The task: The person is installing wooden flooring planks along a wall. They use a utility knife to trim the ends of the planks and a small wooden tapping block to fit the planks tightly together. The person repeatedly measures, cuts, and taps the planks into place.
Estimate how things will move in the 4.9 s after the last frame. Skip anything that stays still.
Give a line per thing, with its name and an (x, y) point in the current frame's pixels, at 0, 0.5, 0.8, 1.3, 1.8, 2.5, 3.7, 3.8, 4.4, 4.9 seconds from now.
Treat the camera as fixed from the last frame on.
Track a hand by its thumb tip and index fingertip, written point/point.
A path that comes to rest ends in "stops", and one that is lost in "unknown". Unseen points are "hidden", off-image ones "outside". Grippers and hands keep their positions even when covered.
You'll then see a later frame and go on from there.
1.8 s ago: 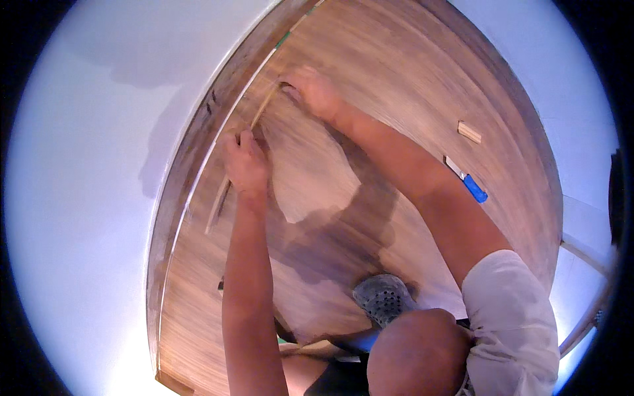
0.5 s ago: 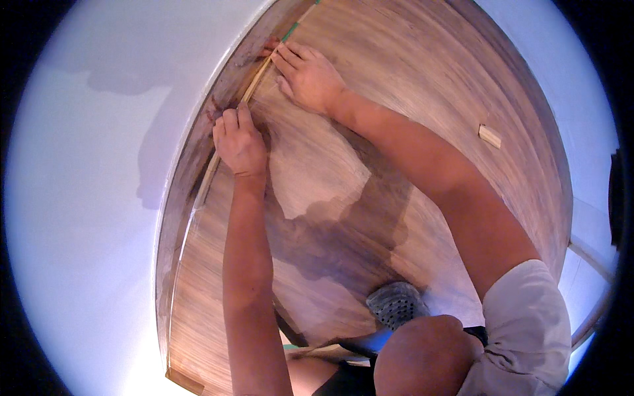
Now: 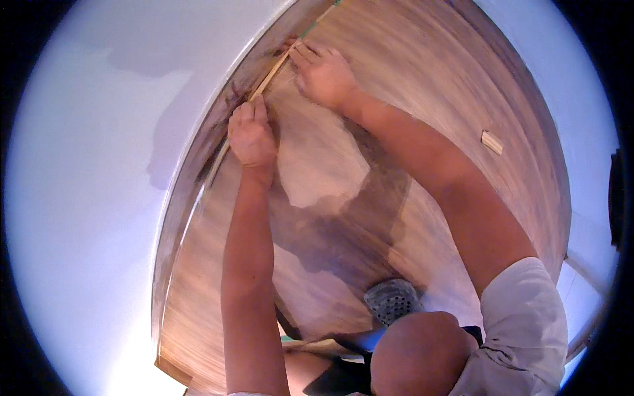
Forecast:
long folded cardboard strip: (248, 107) (244, 116) (248, 112) (255, 115) (262, 120) (267, 137) (335, 187) stops
left hand: (262, 113)/(259, 97) (250, 139)/(247, 124) (249, 137)/(246, 120) (258, 133)/(256, 117) (262, 137)/(263, 119) (255, 171)/(247, 151) (298, 210)/(295, 201) (296, 205)/(294, 201) (292, 190)/(290, 187) (285, 177)/(272, 161)
right hand: (300, 73)/(294, 48) (301, 73)/(292, 53) (302, 76)/(293, 59) (299, 77)/(284, 63) (298, 87)/(287, 82) (327, 109)/(319, 104) (337, 203)/(325, 188) (334, 200)/(325, 189) (328, 184)/(328, 183) (328, 186)/(329, 183)

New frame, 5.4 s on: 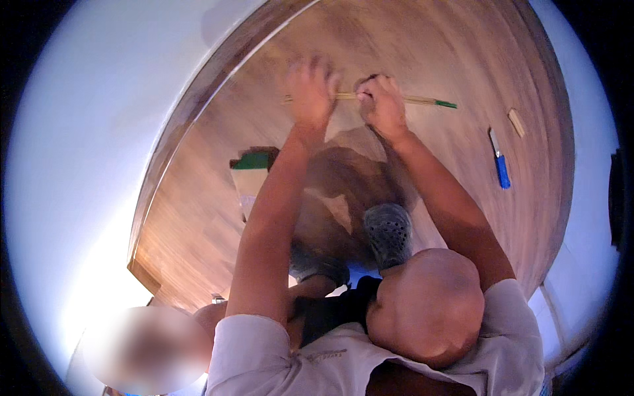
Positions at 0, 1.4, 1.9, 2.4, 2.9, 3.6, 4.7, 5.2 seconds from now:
long folded cardboard strip: (369, 96) (364, 98) (370, 96) (369, 95) (370, 96) (370, 94) (325, 18) (310, 13)
left hand: (333, 77)/(320, 59) (295, 104)/(290, 99) (317, 102)/(315, 93) (351, 98)/(350, 94) (354, 100)/(351, 95) (377, 98)/(372, 90) (325, 27)/(325, 25) (314, 24)/(316, 17)
right hand: (362, 96)/(362, 92) (362, 98)/(363, 94) (360, 95)/(359, 90) (419, 108)/(420, 99) (431, 111)/(430, 105) (426, 103)/(430, 99) (381, 16)/(373, 4) (360, 9)/outside

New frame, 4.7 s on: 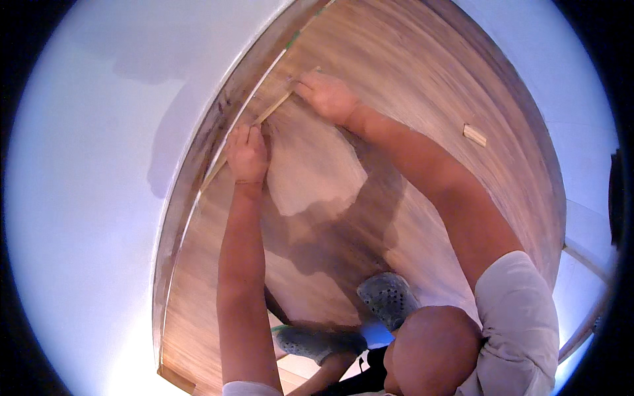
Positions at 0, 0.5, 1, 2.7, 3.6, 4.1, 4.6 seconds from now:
long folded cardboard strip: (257, 123) (242, 121) (240, 117) (231, 128) (230, 141) stops
left hand: (260, 132)/(259, 130) (250, 131)/(248, 123) (252, 136)/(245, 118) (262, 143)/(244, 127) (261, 157)/(238, 142) (248, 167)/(226, 154) (243, 176)/(219, 166)
right hand: (307, 98)/(295, 88) (285, 99)/(279, 78) (287, 96)/(275, 75) (276, 101)/(272, 77) (263, 142)/(248, 123) (255, 138)/(241, 118) (254, 140)/(241, 119)

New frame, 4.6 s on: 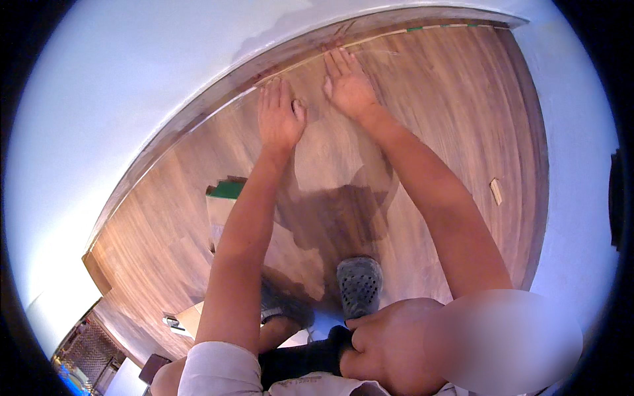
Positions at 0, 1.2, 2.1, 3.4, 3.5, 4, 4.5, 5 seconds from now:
long folded cardboard strip: (305, 62) (291, 67) (302, 63) (334, 49) (336, 49) (331, 48) (331, 51) (322, 54)
left hand: (297, 101)/(282, 79) (289, 101)/(275, 83) (295, 106)/(288, 83) (355, 78)/(346, 52) (355, 79)/(346, 53) (354, 77)/(346, 52) (354, 77)/(344, 54) (304, 118)/(309, 92)
right hand: (327, 78)/(328, 55) (291, 101)/(284, 82) (327, 84)/(324, 65) (390, 59)/(394, 38) (390, 58)/(393, 37) (362, 75)/(356, 54) (354, 73)/(347, 51) (346, 94)/(345, 73)

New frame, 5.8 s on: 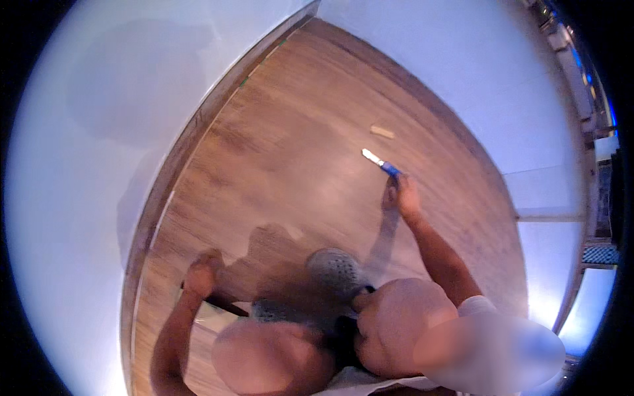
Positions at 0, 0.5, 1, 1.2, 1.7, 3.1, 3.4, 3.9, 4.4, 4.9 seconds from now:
blue utility knife: (383, 165) (389, 164) (358, 134) (310, 104) (265, 102) (308, 101) stops
small green cardboard spacer: (242, 85) (242, 85) (242, 85) (242, 85) (242, 85) (242, 85) (244, 86) (256, 75) (267, 114) (270, 127)
left hand: (220, 272)/(218, 258) (208, 275)/(209, 263) (68, 258)/(57, 233) (82, 238)/(70, 226) (137, 201)/(122, 208) (244, 76)/(247, 84) (247, 82)/(251, 95) (261, 76)/(263, 78) (270, 117)/(271, 124) (269, 129)/(264, 134)
right hand: (394, 190)/(398, 175) (401, 180)/(408, 168) (367, 146)/(372, 138) (322, 114)/(329, 108) (276, 107)/(277, 100) (316, 110)/(321, 100) (317, 116)/(320, 105) (317, 118)/(319, 105) (298, 83)/(299, 84) (257, 75)/(254, 79)

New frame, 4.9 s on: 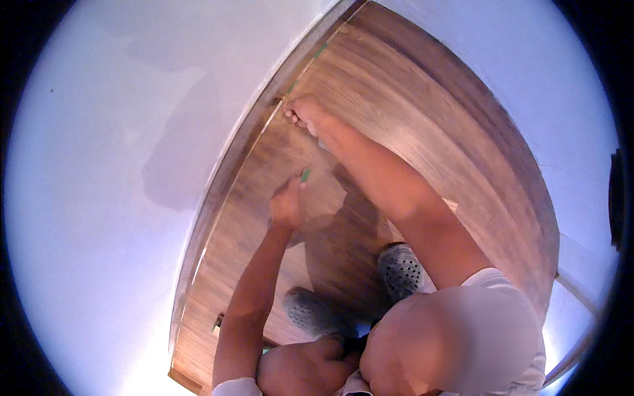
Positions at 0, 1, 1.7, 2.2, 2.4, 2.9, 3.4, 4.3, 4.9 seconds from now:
blue utility knife: (323, 146) (344, 162) (353, 48) (344, 59) (331, 74) (309, 117) (328, 144) (349, 187) (349, 187)
short folded brown cardboard piece: (452, 205) (452, 205) (452, 205) (452, 205) (452, 205) (452, 205) (452, 205) (411, 212) (346, 226)
small green cardboard spacer: (305, 176) (302, 183) (301, 190) (302, 187) (304, 187) (310, 181) (300, 176) (321, 190) (321, 190)
left hand: (304, 184)/(298, 186) (310, 187)/(297, 185) (304, 196)/(297, 189) (307, 195)/(298, 192) (307, 195)/(299, 189) (310, 196)/(302, 195) (311, 191)/(299, 187) (342, 229)/(340, 218) (337, 239)/(335, 235)
right hand: (286, 102)/(282, 109) (356, 168)/(363, 149) (361, 49)/(355, 65) (344, 66)/(347, 85) (333, 82)/(335, 101) (313, 124)/(319, 126) (334, 157)/(340, 156) (423, 211)/(423, 204) (375, 230)/(385, 216)

